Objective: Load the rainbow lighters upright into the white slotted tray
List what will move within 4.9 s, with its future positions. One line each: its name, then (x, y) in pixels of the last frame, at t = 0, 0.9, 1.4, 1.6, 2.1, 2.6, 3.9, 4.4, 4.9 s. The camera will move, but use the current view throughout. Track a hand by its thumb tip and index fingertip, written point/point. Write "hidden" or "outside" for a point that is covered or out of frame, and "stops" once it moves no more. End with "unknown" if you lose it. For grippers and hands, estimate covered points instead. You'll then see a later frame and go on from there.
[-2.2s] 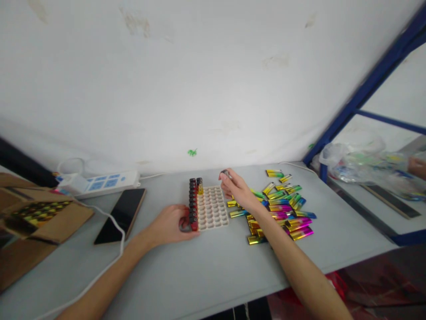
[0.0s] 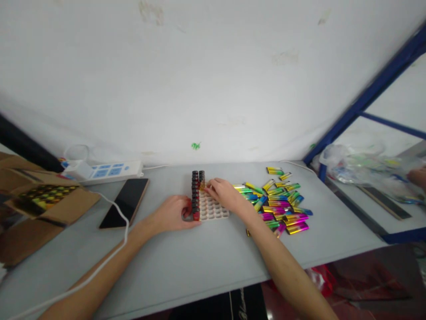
gold gradient lighter: hidden (230, 188) (229, 178) (221, 186) (218, 188) (219, 186) (202, 186) stops
right hand: (204, 190)/(206, 191) (232, 189)/(234, 187) (227, 171)/(231, 178) (218, 173)/(218, 182) (209, 185)/(217, 198) (209, 183)/(214, 190) (208, 188)/(210, 189) (275, 166)/(270, 163) (274, 178)/(277, 170)

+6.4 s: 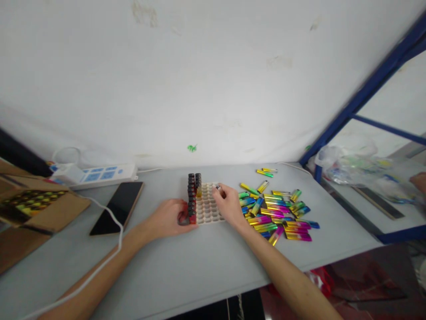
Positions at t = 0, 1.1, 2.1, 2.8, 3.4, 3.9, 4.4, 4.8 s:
gold gradient lighter: (219, 188) (200, 193) (198, 192) (198, 192) (198, 192) (198, 192) hidden hidden
gold gradient lighter: (269, 170) (269, 170) (266, 178) (232, 177) (222, 188) (217, 189) (205, 197) (200, 196)
right hand: (211, 189)/(220, 199) (198, 194)/(200, 193) (268, 179)/(263, 179) (231, 171)/(228, 170) (214, 183)/(222, 201) (209, 188)/(213, 197) (204, 194)/(207, 202) (197, 199)/(200, 199)

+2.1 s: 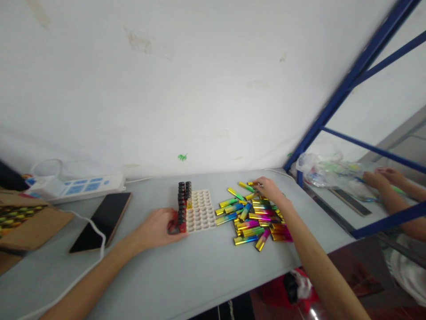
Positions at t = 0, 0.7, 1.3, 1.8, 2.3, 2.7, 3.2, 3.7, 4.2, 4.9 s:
gold gradient lighter: (254, 184) (220, 184) (211, 196) (207, 197) (195, 205) (190, 204) stops
gold gradient lighter: hidden hidden (250, 196) (250, 196) (250, 196) (250, 196) (251, 196) (252, 196) (247, 190) (211, 191)
right hand: (256, 186)/(252, 185) (219, 179)/(218, 178) (204, 191)/(212, 208) (199, 196)/(203, 204) (195, 202)/(197, 210) (187, 208)/(191, 207) (226, 190)/(225, 194) (257, 195)/(254, 192) (247, 191)/(250, 191) (208, 186)/(209, 194)

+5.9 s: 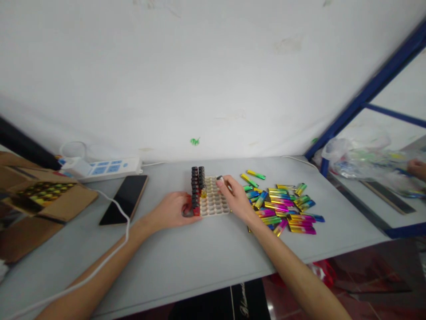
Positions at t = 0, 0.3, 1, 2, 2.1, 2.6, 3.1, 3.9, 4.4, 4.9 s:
gold gradient lighter: (223, 181) (207, 194) (203, 194) stops
gold gradient lighter: hidden hidden hidden hidden hidden hidden hidden (275, 207) (276, 184) (233, 180)
pile of rainbow lighters: (282, 207) (282, 207) (282, 207) (280, 201) (280, 201) (279, 201) (278, 201) (272, 200) stops
right hand: (217, 181)/(220, 189) (207, 191)/(214, 200) (217, 202)/(218, 200) (255, 198)/(254, 186) (250, 196)/(250, 186) (272, 212)/(269, 202) (256, 225)/(253, 210) (283, 204)/(282, 204) (282, 186)/(280, 180) (231, 172)/(229, 172)

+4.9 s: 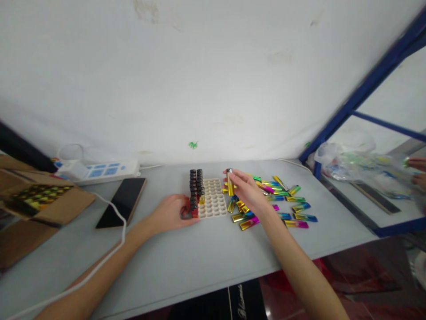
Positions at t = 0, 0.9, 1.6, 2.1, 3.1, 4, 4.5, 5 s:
gold gradient lighter: (230, 183) (220, 196) (209, 202) (202, 203) stops
gold gradient lighter: hidden hidden hidden hidden (257, 199) (250, 171) (233, 182) (233, 188)
right hand: (229, 175)/(226, 175) (212, 199)/(222, 206) (206, 196)/(216, 206) (198, 205)/(203, 204) (260, 200)/(252, 196) (252, 173)/(252, 173) (232, 173)/(229, 178) (231, 176)/(232, 192)

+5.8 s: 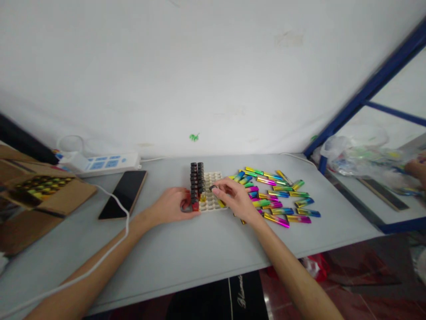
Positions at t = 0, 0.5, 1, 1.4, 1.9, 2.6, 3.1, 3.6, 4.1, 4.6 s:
gold gradient lighter: (216, 189) (205, 198) stops
green and gold lighter: hidden hidden hidden hidden (246, 183) (242, 171) (226, 171) (228, 177) (227, 172) (211, 164)
right hand: (211, 189)/(212, 189) (204, 199)/(203, 197) (197, 203)/(201, 198) (230, 184)/(231, 188) (250, 185)/(244, 184) (245, 167)/(244, 166) (219, 165)/(222, 178) (222, 173)/(226, 185) (219, 169)/(222, 179) (205, 162)/(212, 169)

